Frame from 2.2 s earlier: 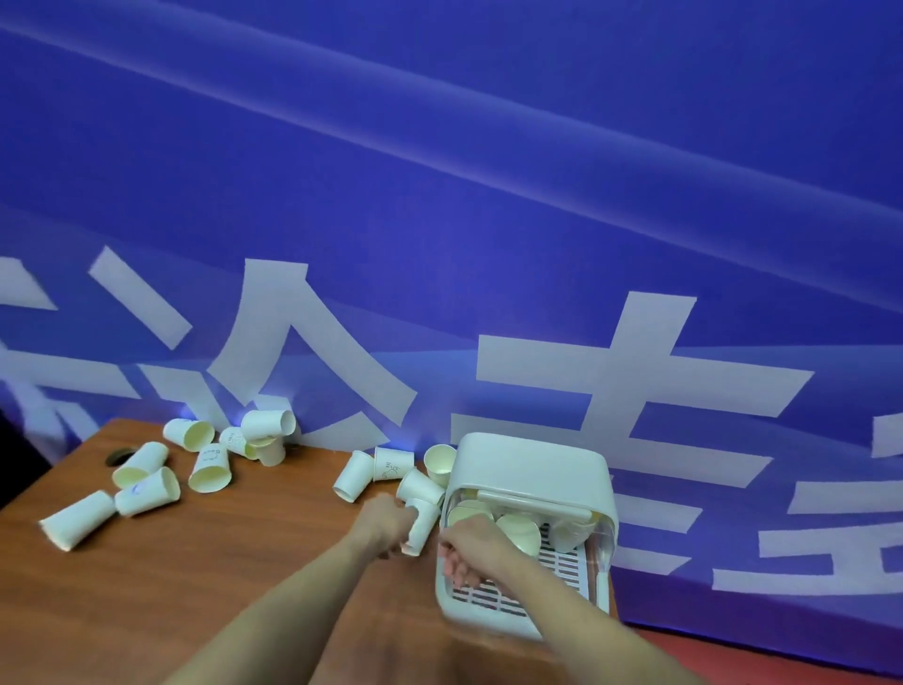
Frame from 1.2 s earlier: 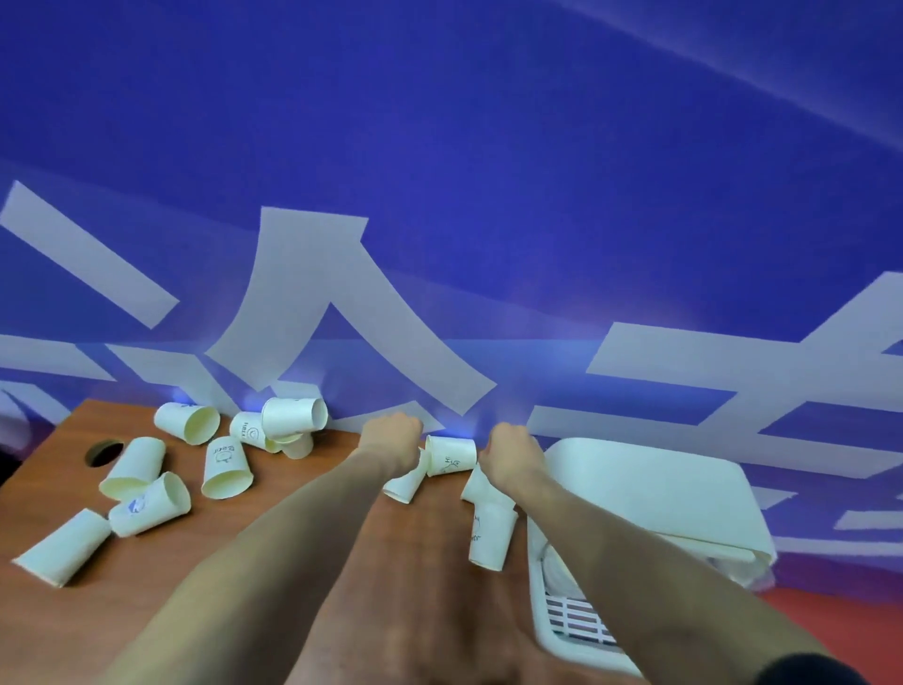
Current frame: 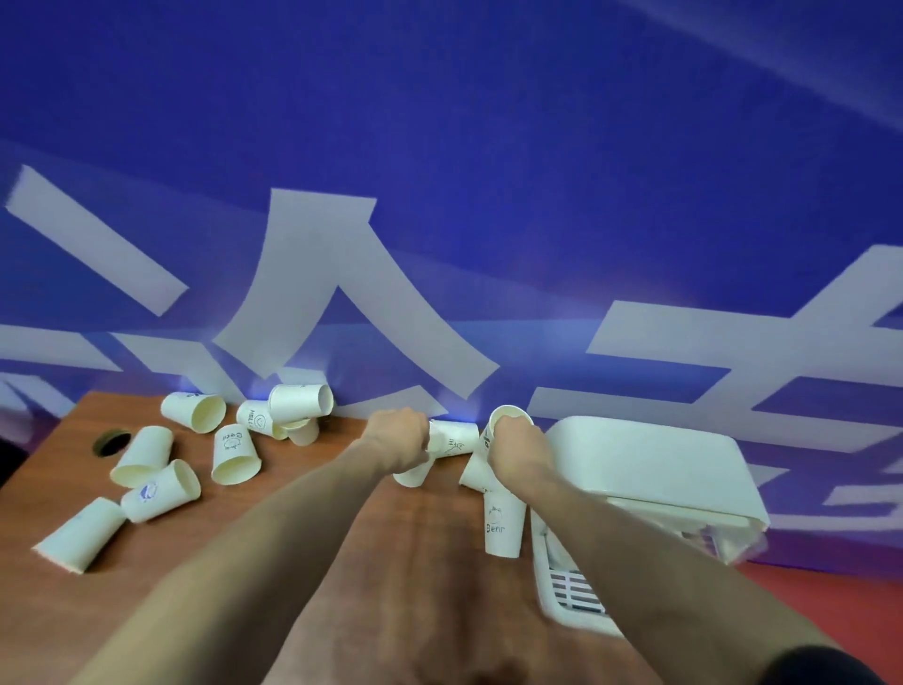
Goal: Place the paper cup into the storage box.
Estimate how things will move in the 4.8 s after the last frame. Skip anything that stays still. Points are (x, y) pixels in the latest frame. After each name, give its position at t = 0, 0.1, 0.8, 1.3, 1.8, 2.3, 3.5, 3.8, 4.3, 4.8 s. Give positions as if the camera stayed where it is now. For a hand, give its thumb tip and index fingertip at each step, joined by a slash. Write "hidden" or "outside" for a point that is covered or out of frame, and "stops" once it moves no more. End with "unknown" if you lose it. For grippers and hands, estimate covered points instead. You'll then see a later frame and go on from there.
white paper cup: (415, 470) (423, 478) (526, 570) (686, 611) (704, 566) (678, 558) hidden hidden hidden hidden
white paper cup: (504, 428) (510, 432) (593, 546) (773, 615) (833, 617) (801, 587) (687, 563) (680, 561) (687, 566) (687, 566)
left hand: (425, 448)/(420, 438) (434, 462)/(427, 448) (533, 562)/(519, 558) (701, 629)/(680, 616) (708, 589)/(691, 589) (692, 591)/(675, 578) (628, 598)/(623, 569) (609, 594)/(600, 562) (537, 585)/(521, 531) (450, 508)/(436, 474)
right hand: (508, 448)/(499, 446) (514, 455)/(507, 454) (615, 557)/(615, 560) (806, 632)/(805, 635) (864, 641)/(862, 648) (811, 609)/(810, 616) (731, 603)/(702, 591) (716, 603)/(691, 581) (593, 606)/(600, 587) (506, 519)/(505, 498)

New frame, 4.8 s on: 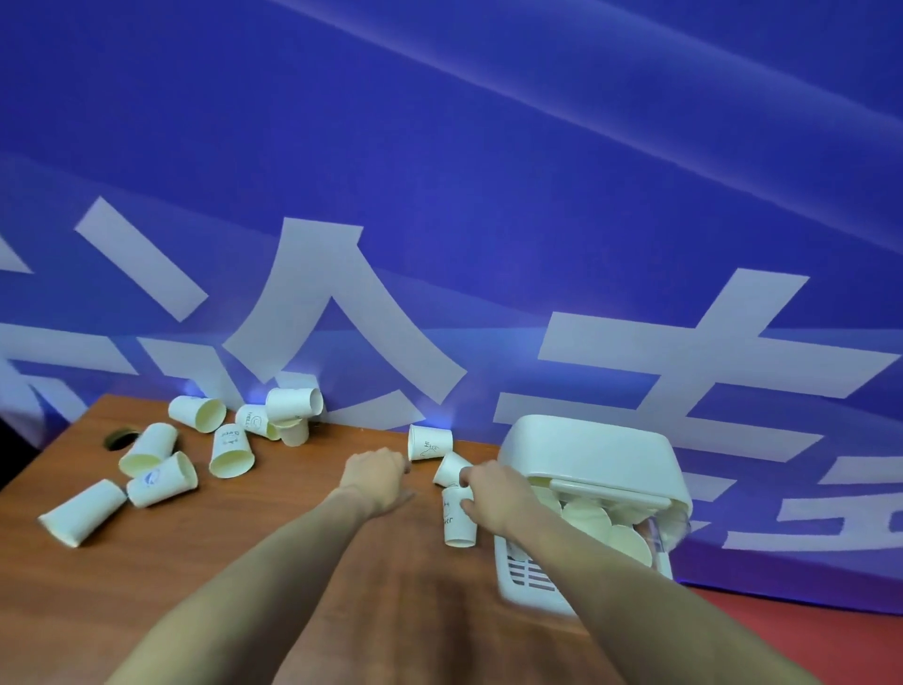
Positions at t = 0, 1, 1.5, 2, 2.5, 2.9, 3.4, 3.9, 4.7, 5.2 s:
white paper cup: (451, 470) (462, 464) (430, 465) (455, 533) (605, 573) (660, 544) (644, 553) (640, 562) hidden hidden
white paper cup: (459, 517) (458, 522) (453, 516) (493, 554) (645, 571) (736, 619) (721, 605) (711, 579) (630, 554) (637, 552)
left hand: (417, 488)/(408, 462) (449, 468)/(442, 469) (426, 458)/(422, 455) (445, 538)/(436, 531) (593, 585)/(578, 579) (654, 564)/(635, 565) (629, 574)/(623, 575) (632, 571)/(615, 561) (568, 563)/(558, 544) (524, 533)/(511, 517)
right hand: (464, 494)/(465, 480) (447, 492)/(455, 484) (449, 503)/(462, 494) (516, 563)/(519, 562) (653, 612)/(656, 607) (745, 638)/(759, 637) (729, 620)/(741, 619) (709, 597)/(725, 602) (666, 580)/(643, 571) (617, 564)/(609, 561)

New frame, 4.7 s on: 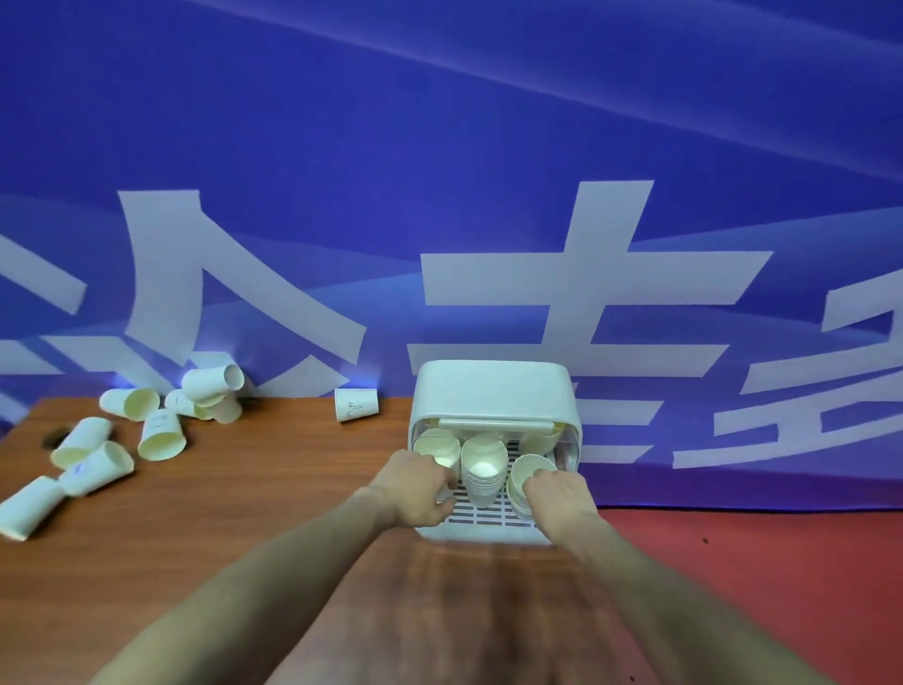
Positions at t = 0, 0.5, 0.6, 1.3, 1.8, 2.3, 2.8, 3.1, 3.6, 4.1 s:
white paper cup: (357, 404) (357, 404) (357, 404) (357, 404) (357, 404) (348, 407) (339, 407) (328, 400) (345, 429) (439, 459)
white paper cup: (212, 381) (212, 381) (212, 381) (212, 381) (212, 381) (212, 380) (207, 374) (208, 382) (271, 435) (383, 465)
left hand: (453, 494)/(451, 479) (407, 472)/(403, 459) (386, 462)/(380, 450) (214, 398)/(207, 396) (186, 399)/(180, 405) (195, 371)/(189, 393) (194, 374)/(186, 389) (197, 381)/(196, 396) (262, 439)/(264, 445) (379, 473)/(372, 473)
right hand: (554, 499)/(538, 494) (501, 489)/(498, 488) (468, 474)/(468, 473) (315, 389)/(314, 390) (312, 389)/(303, 395) (336, 401)/(329, 407) (344, 402)/(339, 408) (308, 405)/(322, 406) (315, 440)/(338, 440) (420, 470)/(442, 475)

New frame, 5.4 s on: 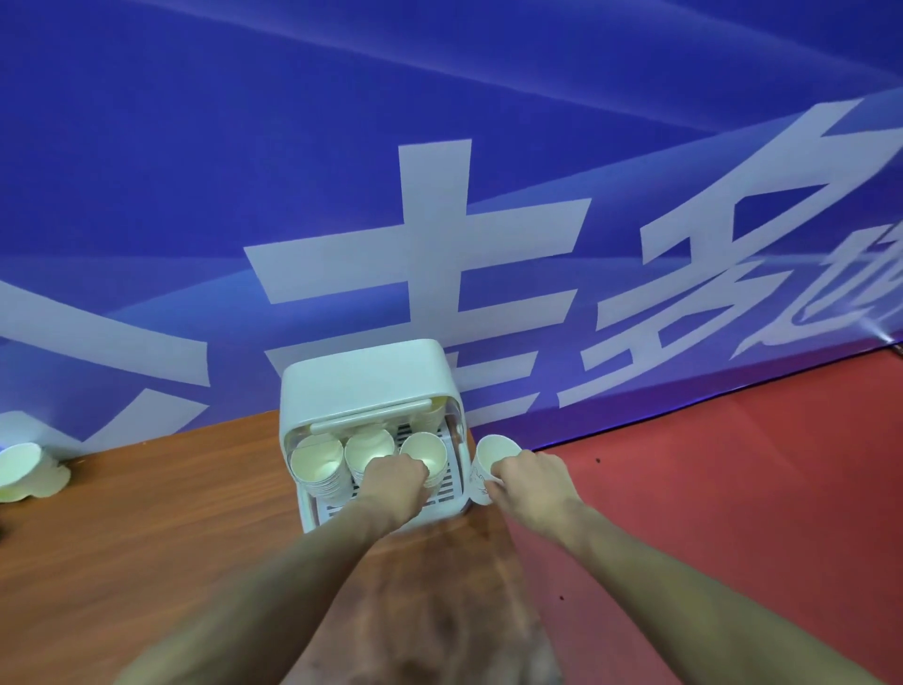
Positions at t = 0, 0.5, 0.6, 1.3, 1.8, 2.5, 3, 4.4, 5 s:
white paper cup: (491, 465) (449, 431) (437, 434) (420, 458) (406, 465) stops
white paper cup: (34, 470) (34, 470) (34, 470) (34, 470) (34, 470) (34, 470) (34, 470) (1, 479) outside
left hand: (425, 483)/(411, 481) (407, 459)/(396, 448) (398, 463)/(386, 451) (354, 497)/(350, 485) (320, 483)/(314, 466) (72, 514)/(47, 508) outside outside outside
right hand: (491, 474)/(509, 486) (446, 450)/(459, 454) (438, 451)/(449, 455) (444, 480)/(435, 478) (415, 460)/(422, 461) (149, 448)/(170, 443) outside outside/(9, 480) outside

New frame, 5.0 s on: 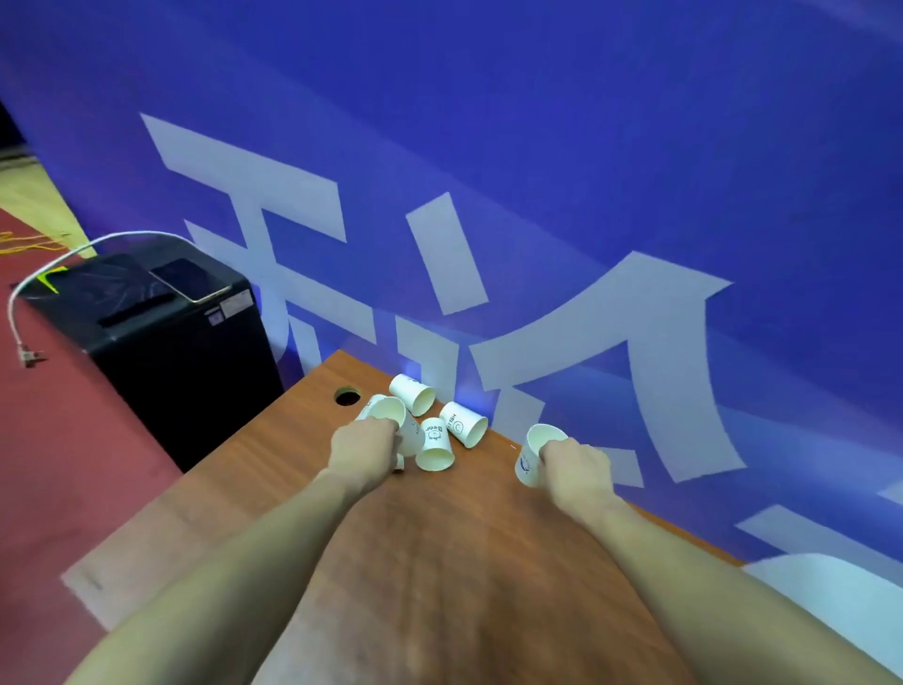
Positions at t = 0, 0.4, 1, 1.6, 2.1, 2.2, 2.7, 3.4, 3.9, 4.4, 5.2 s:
white paper cup: (398, 424) (541, 499) outside outside outside outside outside hidden hidden hidden hidden
white paper cup: (538, 453) (645, 520) outside outside outside outside outside outside outside stops
left hand: (395, 432)/(388, 442) (545, 507)/(529, 499) outside outside outside outside outside outside outside (681, 537)/(649, 517) (386, 441)/(371, 436)
right hand: (559, 466)/(552, 463) (671, 543)/(664, 539) outside outside outside outside outside outside outside (873, 584)/(874, 584) (493, 429)/(505, 436)

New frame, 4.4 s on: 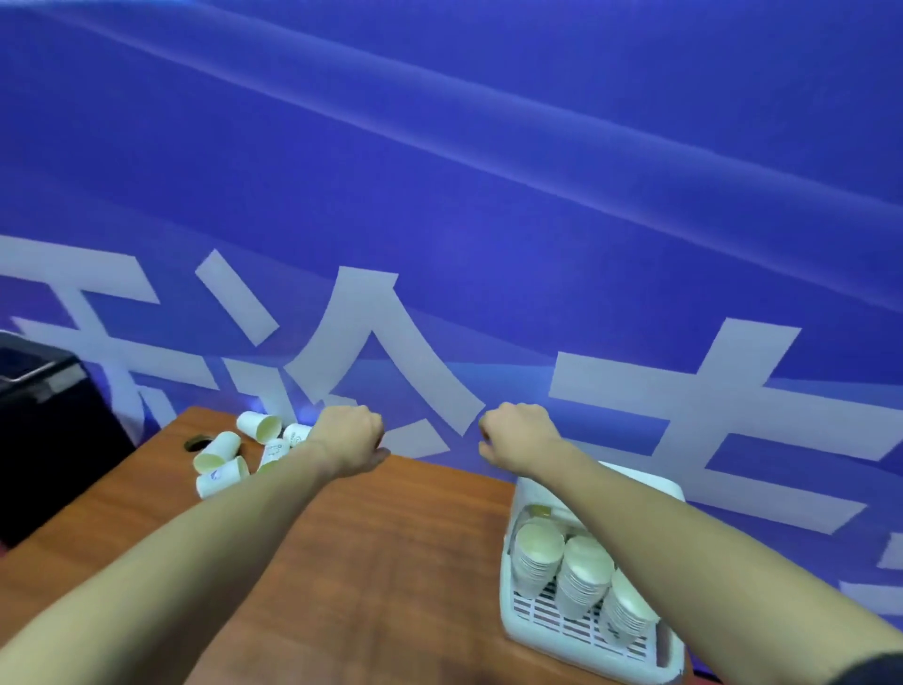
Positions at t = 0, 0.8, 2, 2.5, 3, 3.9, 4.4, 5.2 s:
white paper cup: (217, 451) (217, 451) (211, 434) (253, 421) (379, 449) (632, 562) (659, 591) (647, 598)
white paper cup: (296, 434) (296, 434) (307, 434) (328, 422) (429, 461) (692, 586) (730, 655) (729, 678)
left hand: (386, 445)/(369, 439) (196, 451)/(185, 452) (211, 440)/(212, 449) (248, 427)/(243, 438) (374, 455)/(364, 457) (629, 589)/(610, 585) (663, 612)/(641, 611) (656, 633)/(632, 615)
right hand: (491, 437)/(498, 439) (282, 418)/(292, 421) (303, 430)/(308, 437) (325, 425)/(330, 429) (427, 471)/(436, 474) (698, 618)/(718, 618) (740, 675)/(765, 679) outside

